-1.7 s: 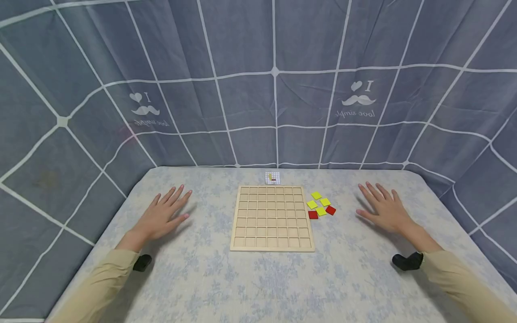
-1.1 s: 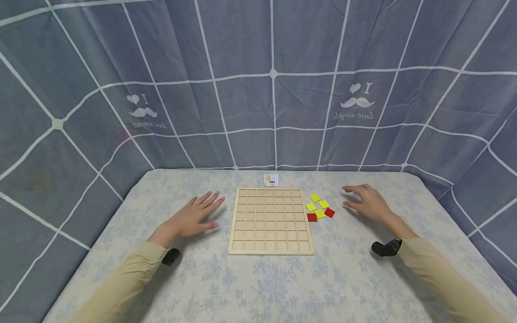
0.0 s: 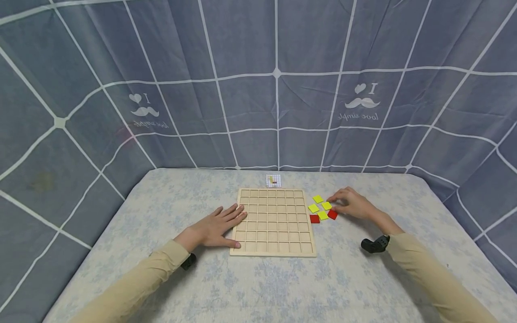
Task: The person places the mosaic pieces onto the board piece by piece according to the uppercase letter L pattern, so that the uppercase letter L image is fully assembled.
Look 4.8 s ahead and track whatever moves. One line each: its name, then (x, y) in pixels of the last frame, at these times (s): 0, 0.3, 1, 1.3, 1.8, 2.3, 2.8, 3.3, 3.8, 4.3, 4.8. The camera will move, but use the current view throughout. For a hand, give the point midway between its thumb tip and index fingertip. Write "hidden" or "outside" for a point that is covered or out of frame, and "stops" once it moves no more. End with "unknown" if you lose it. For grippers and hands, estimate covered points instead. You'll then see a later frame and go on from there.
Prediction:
yellow square tile: (326, 205) (327, 205) (325, 202) (315, 199) (291, 195) (272, 197) (264, 199) stops
right hand: (329, 206) (328, 207) (327, 205) (316, 201) (291, 197) (272, 199) (263, 201) (262, 202) (268, 198) (290, 192) (313, 195)

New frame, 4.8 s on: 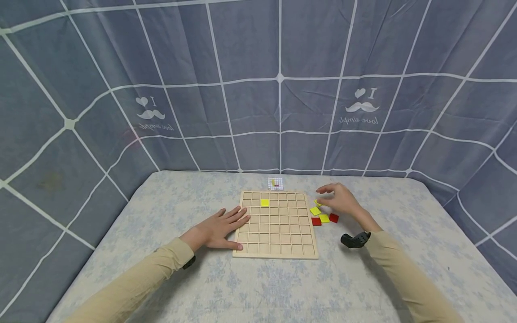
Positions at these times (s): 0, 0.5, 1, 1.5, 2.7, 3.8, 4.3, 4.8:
yellow square tile: (319, 204) (319, 204) (320, 204) (319, 203) (276, 202) (264, 210) stops
right hand: (314, 197) (319, 203) (319, 204) (318, 204) (276, 204) (263, 211) (266, 209) (286, 201)

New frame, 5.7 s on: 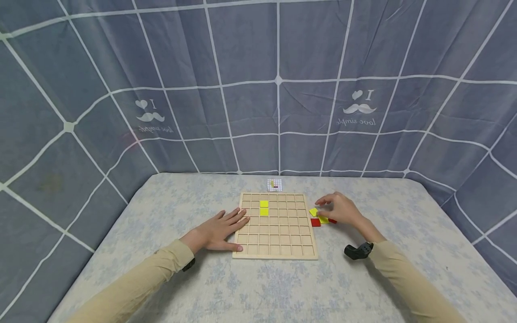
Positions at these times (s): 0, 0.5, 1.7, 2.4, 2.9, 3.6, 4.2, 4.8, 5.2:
yellow square tile: (313, 212) (313, 212) (316, 208) (305, 207) (285, 211) (266, 217) stops
right hand: (314, 210) (315, 211) (318, 210) (306, 209) (286, 212) (268, 219) (265, 221) (267, 220) (280, 212)

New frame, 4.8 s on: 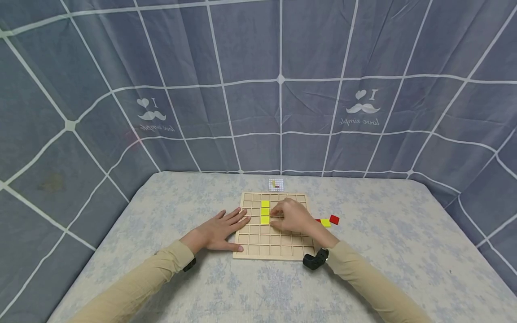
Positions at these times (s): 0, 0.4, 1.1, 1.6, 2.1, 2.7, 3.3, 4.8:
yellow square tile: (326, 223) (326, 223) (326, 223) (326, 223) (325, 221) (323, 214) (300, 211) (265, 227)
right hand: (268, 220) (281, 212) (312, 212) (325, 221) (325, 224) (322, 217) (298, 213) (263, 230)

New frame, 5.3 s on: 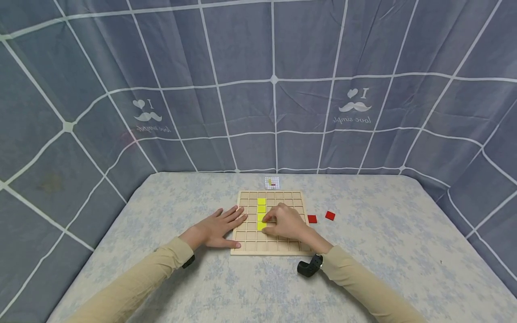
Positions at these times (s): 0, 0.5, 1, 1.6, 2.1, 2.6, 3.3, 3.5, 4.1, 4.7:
red square tile: (330, 215) (330, 215) (330, 215) (330, 215) (330, 215) (329, 215) (305, 215) (296, 217) (274, 224) (271, 226)
right hand: (260, 228) (271, 219) (297, 210) (324, 214) (331, 218) (330, 217) (305, 217) (296, 219) (273, 226) (271, 229)

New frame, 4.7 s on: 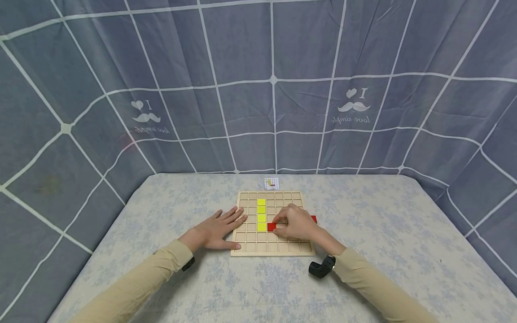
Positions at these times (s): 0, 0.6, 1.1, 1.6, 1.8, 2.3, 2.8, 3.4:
red square tile: (313, 219) (313, 219) (313, 219) (313, 219) (313, 219) (313, 219) (314, 217) (300, 219)
right hand: (271, 229) (271, 229) (284, 215) (307, 210) (311, 216) (313, 221) (315, 219) (301, 220)

